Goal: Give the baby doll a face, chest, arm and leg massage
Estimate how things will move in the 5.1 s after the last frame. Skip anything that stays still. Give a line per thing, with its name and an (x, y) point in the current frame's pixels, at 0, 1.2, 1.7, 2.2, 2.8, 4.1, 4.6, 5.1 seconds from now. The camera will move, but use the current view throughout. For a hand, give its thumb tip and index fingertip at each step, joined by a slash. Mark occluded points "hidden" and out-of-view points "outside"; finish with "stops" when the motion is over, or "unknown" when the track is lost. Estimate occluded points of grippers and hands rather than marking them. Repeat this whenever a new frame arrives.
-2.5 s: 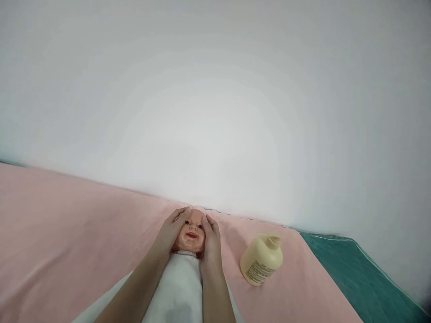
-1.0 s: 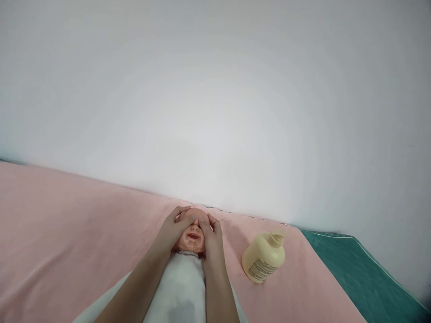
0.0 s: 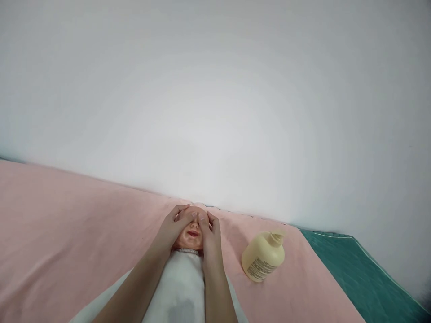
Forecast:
left hand: (196, 210)/(190, 207) (190, 208)/(191, 206) (193, 211)/(190, 208) (187, 210)/(190, 206) (194, 213)/(190, 207) (195, 213)/(190, 207) (191, 209)/(190, 206) (185, 212)/(189, 205)
right hand: (201, 216)/(206, 212) (207, 215)/(206, 212) (203, 216)/(207, 214) (207, 219)/(207, 213) (203, 215)/(207, 213) (203, 216)/(207, 213) (206, 216)/(207, 213) (208, 222)/(208, 212)

